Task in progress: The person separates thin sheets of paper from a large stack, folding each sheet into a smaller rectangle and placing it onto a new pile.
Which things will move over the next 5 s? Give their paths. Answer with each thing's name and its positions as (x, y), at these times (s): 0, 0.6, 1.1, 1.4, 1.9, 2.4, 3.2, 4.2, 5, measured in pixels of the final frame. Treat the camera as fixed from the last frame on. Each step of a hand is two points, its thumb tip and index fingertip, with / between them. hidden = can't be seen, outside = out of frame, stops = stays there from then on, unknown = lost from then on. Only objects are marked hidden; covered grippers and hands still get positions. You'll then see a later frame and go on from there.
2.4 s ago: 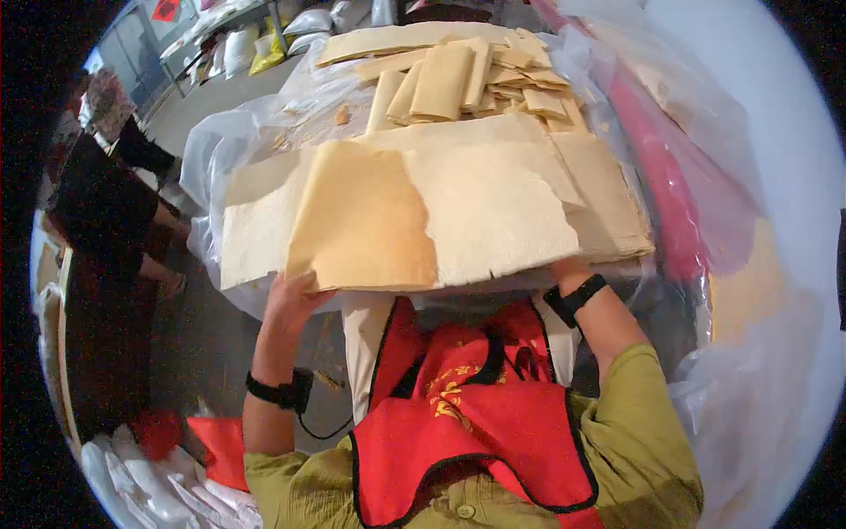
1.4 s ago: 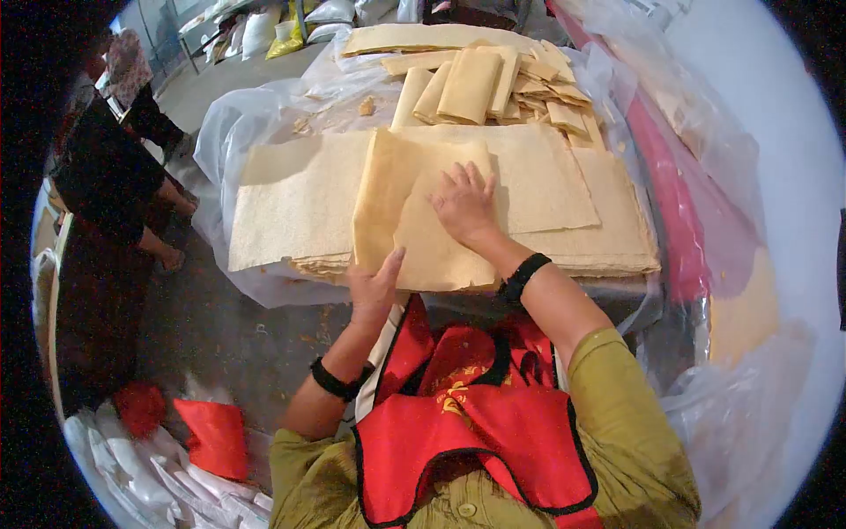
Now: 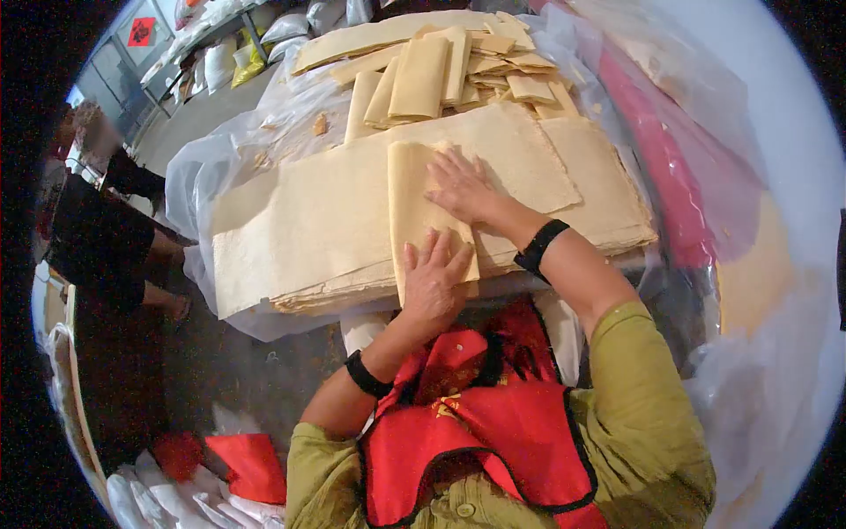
thin yellow paper sheet: (430, 218) (440, 225) (397, 225) (371, 71) (378, 75) stops
thin yellow paper sheet: (364, 212) (364, 212) (364, 212) (364, 212) (392, 199) (416, 213) (391, 205) (385, 204) (418, 214)
left hand: (468, 281)/(464, 248) (419, 203)/(413, 199) (347, 187)/(357, 188) (307, 214)/(328, 211) (250, 301)/(256, 306) (336, 232)/(331, 228) (350, 206)/(365, 204) (335, 216)/(325, 208) (449, 218)/(423, 191)
right hand: (432, 194)/(434, 164) (440, 191)/(461, 157) (447, 258)/(445, 260) (419, 100)/(422, 108) (539, 187)/(557, 160) (542, 182)/(549, 184) (360, 186)/(370, 187) (394, 225)/(398, 182) (429, 218)/(420, 192)

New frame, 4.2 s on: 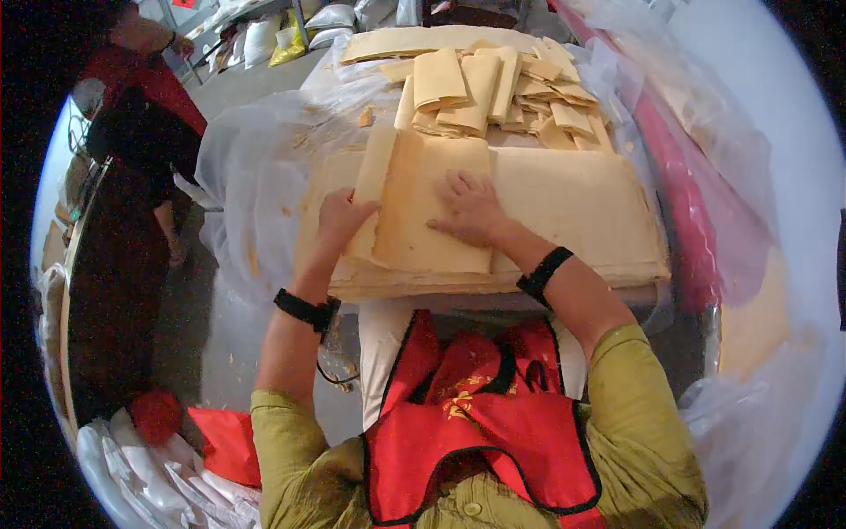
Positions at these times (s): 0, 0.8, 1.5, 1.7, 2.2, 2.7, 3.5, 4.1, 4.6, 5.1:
thin yellow paper sheet: (423, 205) (453, 218) (458, 217) (461, 238) (446, 147) (433, 76) stops
thin yellow paper sheet: (562, 209) (562, 209) (562, 209) (562, 209) (562, 209) (562, 209) (466, 230) (471, 208) (507, 199) (534, 208)
left hand: (377, 207)/(367, 197) (490, 227)/(467, 198) (445, 210)/(438, 201) (439, 217)/(441, 213) (372, 157)/(393, 164) (370, 303)/(367, 294) (368, 306)/(369, 301) (418, 289)/(419, 280) (459, 217)/(441, 217) (488, 230)/(477, 241)
right hand: (433, 226)/(442, 186) (469, 225)/(463, 199) (487, 213)/(502, 190) (491, 249)/(488, 243) (497, 192)/(497, 195) (493, 246)/(493, 230) (462, 293)/(462, 282) (443, 239)/(447, 238) (518, 239)/(512, 240) (525, 281)/(511, 290)

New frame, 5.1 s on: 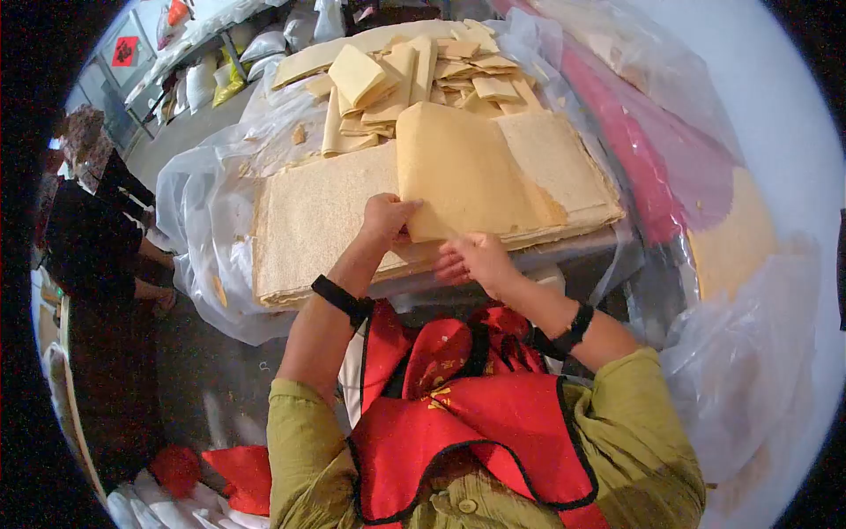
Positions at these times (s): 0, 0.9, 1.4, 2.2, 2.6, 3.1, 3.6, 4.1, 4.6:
thin yellow paper sheet: (463, 172) (601, 59) (655, 25) (416, 211) (430, 202) (425, 203) (367, 220) (374, 206) (376, 217)
left hand: (418, 199)/(412, 212) (408, 202)/(415, 200) (405, 203)/(412, 206) (365, 235)/(369, 231) (369, 230)/(351, 195) (378, 228)/(362, 200) (341, 187)/(347, 204) (360, 212)/(359, 216) (348, 218)/(339, 211)
right hand: (450, 233)/(445, 248) (644, 10)/(650, 18) unknown

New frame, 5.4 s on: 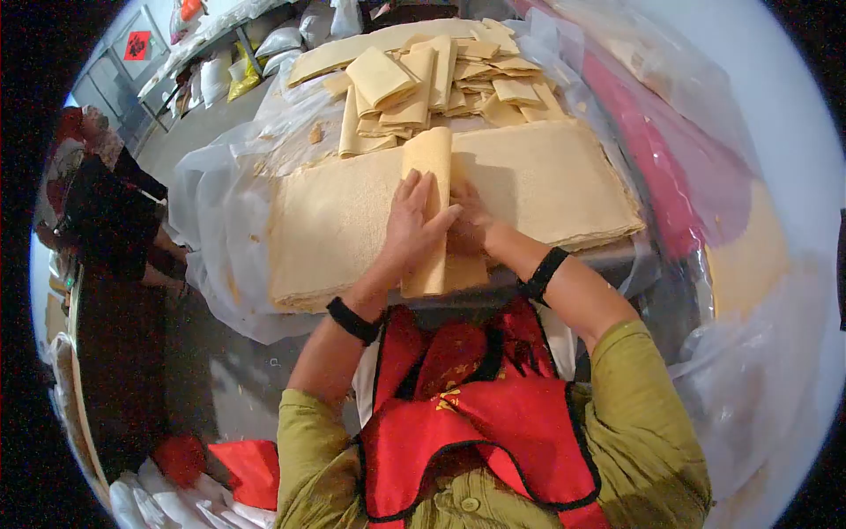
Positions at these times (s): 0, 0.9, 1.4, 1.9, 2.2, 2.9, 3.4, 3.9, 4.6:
thin yellow paper sheet: (431, 212) (450, 213) (443, 208) (428, 217) (432, 77) (448, 87) stops
left hand: (453, 210)/(425, 176) (460, 205)/(448, 185) (421, 192)/(419, 192) (381, 165)/(386, 169) (362, 153)/(373, 156) (384, 277)/(384, 266) (300, 290)/(299, 284) (317, 279)/(316, 267) (306, 288)/(303, 274)
right hand: (427, 227)/(422, 198) (468, 188)/(467, 162) (468, 191)/(482, 163) (463, 246)/(458, 235) (462, 95)/(461, 104) (535, 240)/(534, 226) (533, 245)/(531, 227) (538, 242)/(531, 225) (588, 242)/(587, 221)

